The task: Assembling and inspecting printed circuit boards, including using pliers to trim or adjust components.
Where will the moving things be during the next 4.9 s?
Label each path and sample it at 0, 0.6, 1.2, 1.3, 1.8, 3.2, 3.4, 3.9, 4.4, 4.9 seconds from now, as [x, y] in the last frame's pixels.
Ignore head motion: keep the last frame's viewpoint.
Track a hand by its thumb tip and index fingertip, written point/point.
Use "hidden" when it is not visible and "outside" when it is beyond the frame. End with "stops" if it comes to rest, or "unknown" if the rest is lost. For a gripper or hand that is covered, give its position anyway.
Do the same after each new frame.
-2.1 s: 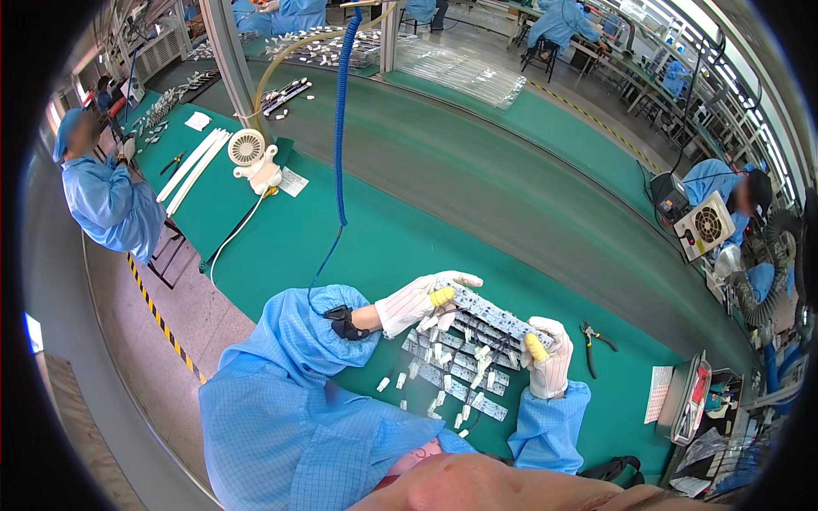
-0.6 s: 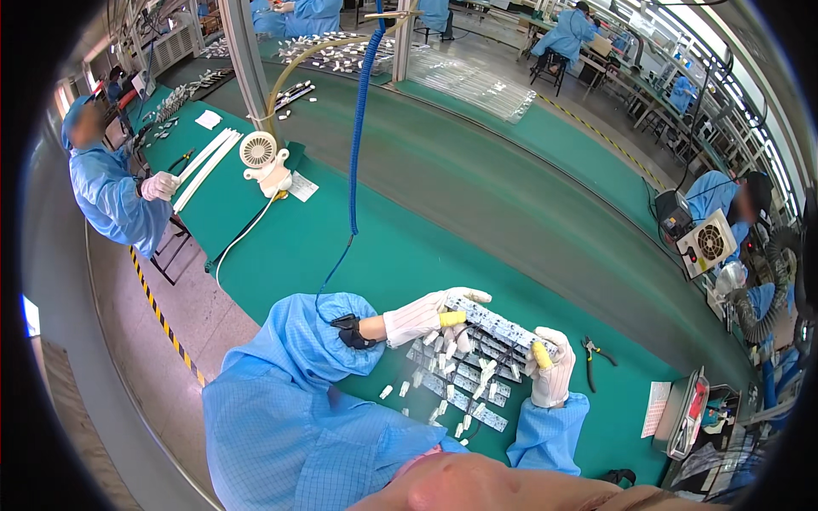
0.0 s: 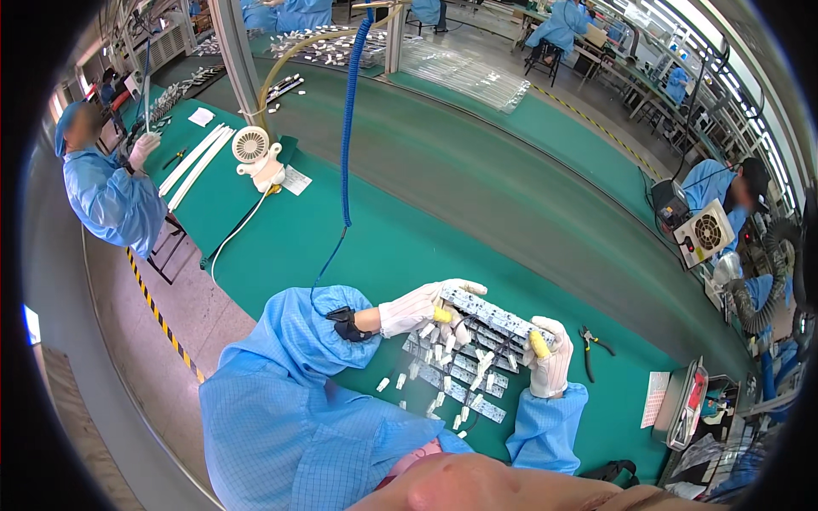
white LED circuit board with wires: [495, 317] [497, 317] [497, 317] [497, 317] [498, 317] [499, 355] [494, 361] [494, 371] [496, 359] [499, 353]
left hand: [460, 318]/[480, 288] [461, 306]/[477, 287] [461, 306]/[475, 286] [461, 307]/[476, 286] [460, 303]/[476, 287] [437, 354]/[446, 315] [434, 362]/[446, 319] [430, 375]/[444, 335] [439, 354]/[447, 330] [446, 346]/[458, 324]
right hand: [533, 330]/[534, 322] [532, 329]/[533, 321] [532, 329]/[532, 321] [532, 330]/[533, 321] [531, 329]/[533, 320] [574, 373]/[567, 353] [571, 376]/[566, 358] [572, 386]/[573, 365] [563, 373]/[563, 363] [562, 366]/[558, 355]

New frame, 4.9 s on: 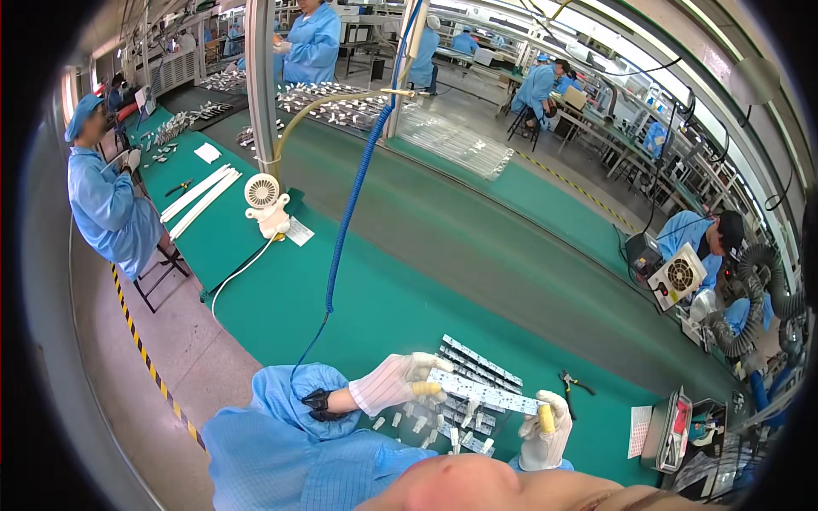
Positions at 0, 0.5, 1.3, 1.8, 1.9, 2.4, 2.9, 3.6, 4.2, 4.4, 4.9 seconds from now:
white LED circuit board with wires: [486, 395] [486, 407] [486, 407] [484, 408] [483, 408] [483, 411] [484, 413] [484, 412] [498, 437] [509, 451] [494, 391]
left hand: [437, 388]/[447, 370] [444, 401]/[457, 380] [443, 401]/[455, 381] [443, 399]/[457, 381] [445, 400]/[455, 380] [445, 403]/[455, 383] [444, 404]/[455, 385] [447, 403]/[450, 384] [453, 426]/[460, 399] [463, 438]/[474, 410] [452, 370]/[458, 356]
right hand: [544, 403]/[540, 395] [549, 416]/[542, 407] [545, 420]/[538, 411] [542, 420]/[537, 410] [542, 420]/[537, 411] [540, 425]/[537, 415] [540, 425]/[536, 416] [543, 427]/[535, 416] [556, 453]/[548, 439] [564, 470]/[558, 456] [552, 413]/[544, 402]

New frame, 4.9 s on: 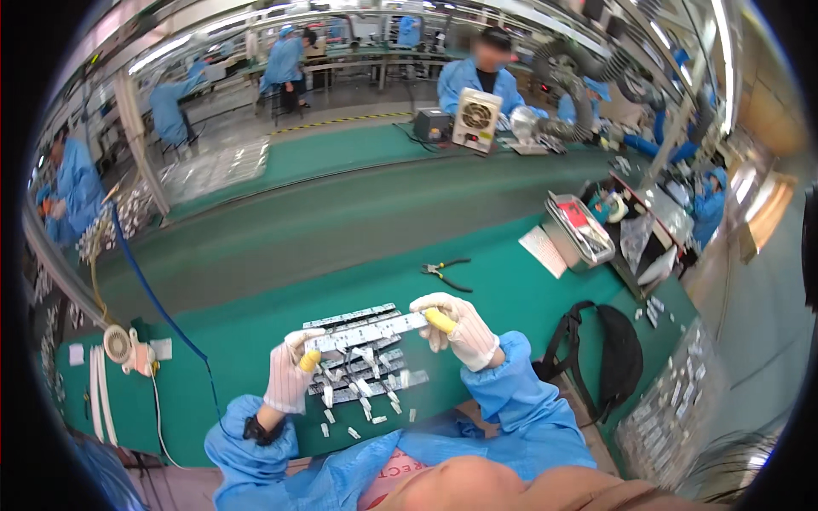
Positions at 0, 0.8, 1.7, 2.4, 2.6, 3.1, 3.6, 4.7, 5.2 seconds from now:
white LED circuit board with wires: [367, 333] [361, 304] [343, 306] [339, 311] [339, 315] stops
left hand: [321, 348]/[320, 333] [329, 325]/[322, 315] [310, 321]/[307, 310] [305, 342]/[289, 320] [305, 345]/[292, 322] [307, 355]/[295, 329] [305, 354]/[295, 331] [293, 345]/[286, 323] [282, 340]/[275, 323]
right hand: [430, 309]/[416, 306] [401, 285]/[387, 285] [389, 282]/[381, 275] [388, 280]/[383, 275] [393, 281]/[388, 276] [402, 285]/[392, 280] [403, 285]/[394, 280] [407, 291]/[392, 285] [395, 296]/[385, 291]

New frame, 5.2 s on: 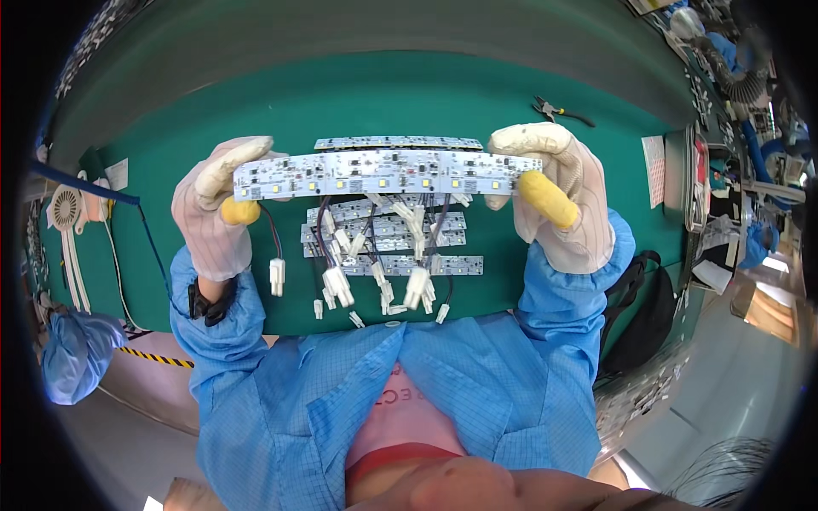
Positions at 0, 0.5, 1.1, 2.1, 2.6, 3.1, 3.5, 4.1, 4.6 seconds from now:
white LED circuit board with wires: [387, 171] [393, 161] [386, 164] [364, 156] [398, 170] [370, 156] [338, 155] [342, 163] [364, 144]
left hand: [264, 191]/[260, 142] [246, 152]/[259, 121] [249, 168]/[255, 126] [263, 164]/[260, 117] [288, 160]/[280, 127] [254, 174]/[255, 128] [277, 174]/[270, 119] [269, 190]/[277, 129] [251, 153]/[252, 111]
right hand: [554, 208]/[497, 139] [530, 192]/[490, 142] [535, 195]/[501, 139] [537, 185]/[503, 132] [540, 223]/[495, 146] [536, 170]/[499, 122] [523, 149]/[499, 121] [522, 142]/[503, 121] [505, 148]/[483, 122]

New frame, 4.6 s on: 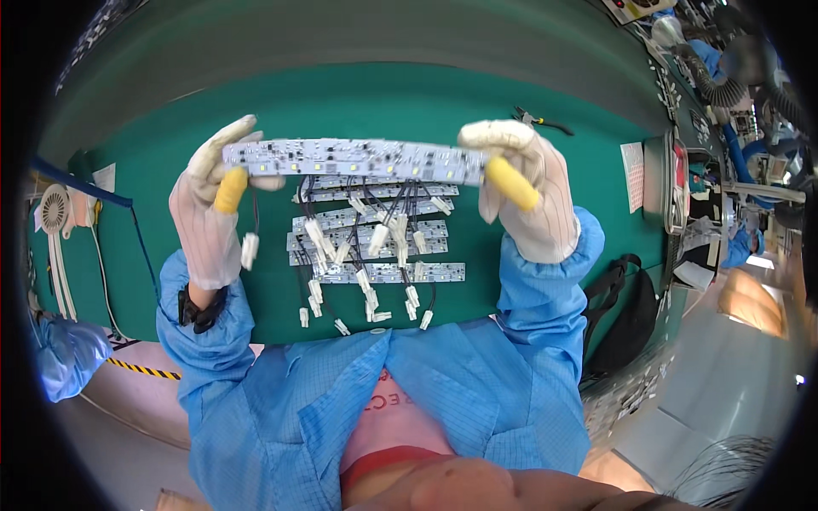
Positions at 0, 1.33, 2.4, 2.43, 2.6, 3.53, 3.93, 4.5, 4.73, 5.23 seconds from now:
white LED circuit board with wires: [355, 157] [334, 161] [195, 163] stops
white LED circuit board with wires: [386, 153] [386, 153] [373, 164] [373, 164] [381, 159] [393, 198] [387, 203] [395, 199] [387, 187] [408, 170]
yellow and black cutting pliers: [533, 121] [533, 121] [533, 121] [533, 121] [533, 121] [542, 127] [431, 194] [547, 133] hidden hidden
left hand: [244, 163]/[245, 121] [243, 157]/[265, 130] [285, 199]/[309, 161] [282, 197]/[305, 161] [269, 187]/[294, 158] [317, 219]/[308, 178] [323, 228]/[308, 182] [303, 213]/[297, 174] [285, 203]/[280, 165] [293, 231]/[285, 168]
right hand: [488, 161]/[467, 136] [486, 146]/[459, 122] [460, 172]/[461, 137] [460, 173]/[462, 138] [466, 172]/[471, 139] [543, 139]/[550, 113] [430, 225]/[446, 169] [539, 148]/[553, 129] [506, 157]/[524, 114] [513, 150]/[488, 125]

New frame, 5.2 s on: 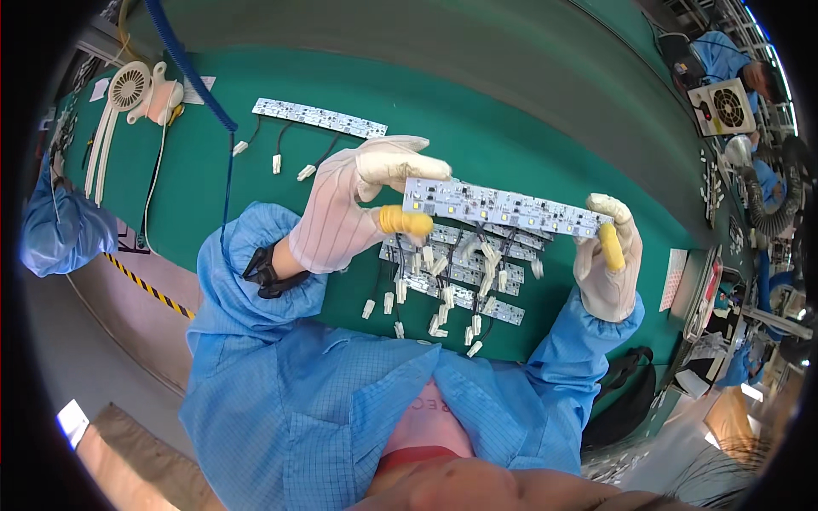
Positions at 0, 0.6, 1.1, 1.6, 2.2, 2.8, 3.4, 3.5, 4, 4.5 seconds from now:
white LED circuit board with wires: [509, 208] [505, 205] [497, 206] [497, 208] [496, 199] [494, 188] [494, 191] [493, 188] [479, 204] [490, 189]
left hand: [421, 226]/[429, 166] [424, 220]/[433, 160] [416, 204]/[424, 144] [399, 176]/[402, 123] [402, 162]/[403, 115] [418, 169]/[423, 127] [413, 184]/[422, 127] [411, 168]/[417, 116] [401, 130]/[402, 106] [411, 171]/[418, 118]
right hand: [611, 228]/[595, 199] [624, 247]/[602, 199] [608, 255]/[592, 217] [605, 264]/[591, 225] [606, 261]/[593, 220] [608, 247]/[583, 207] [609, 248]/[583, 202] [607, 239]/[586, 206] [591, 278]/[563, 221] [617, 246]/[581, 199]

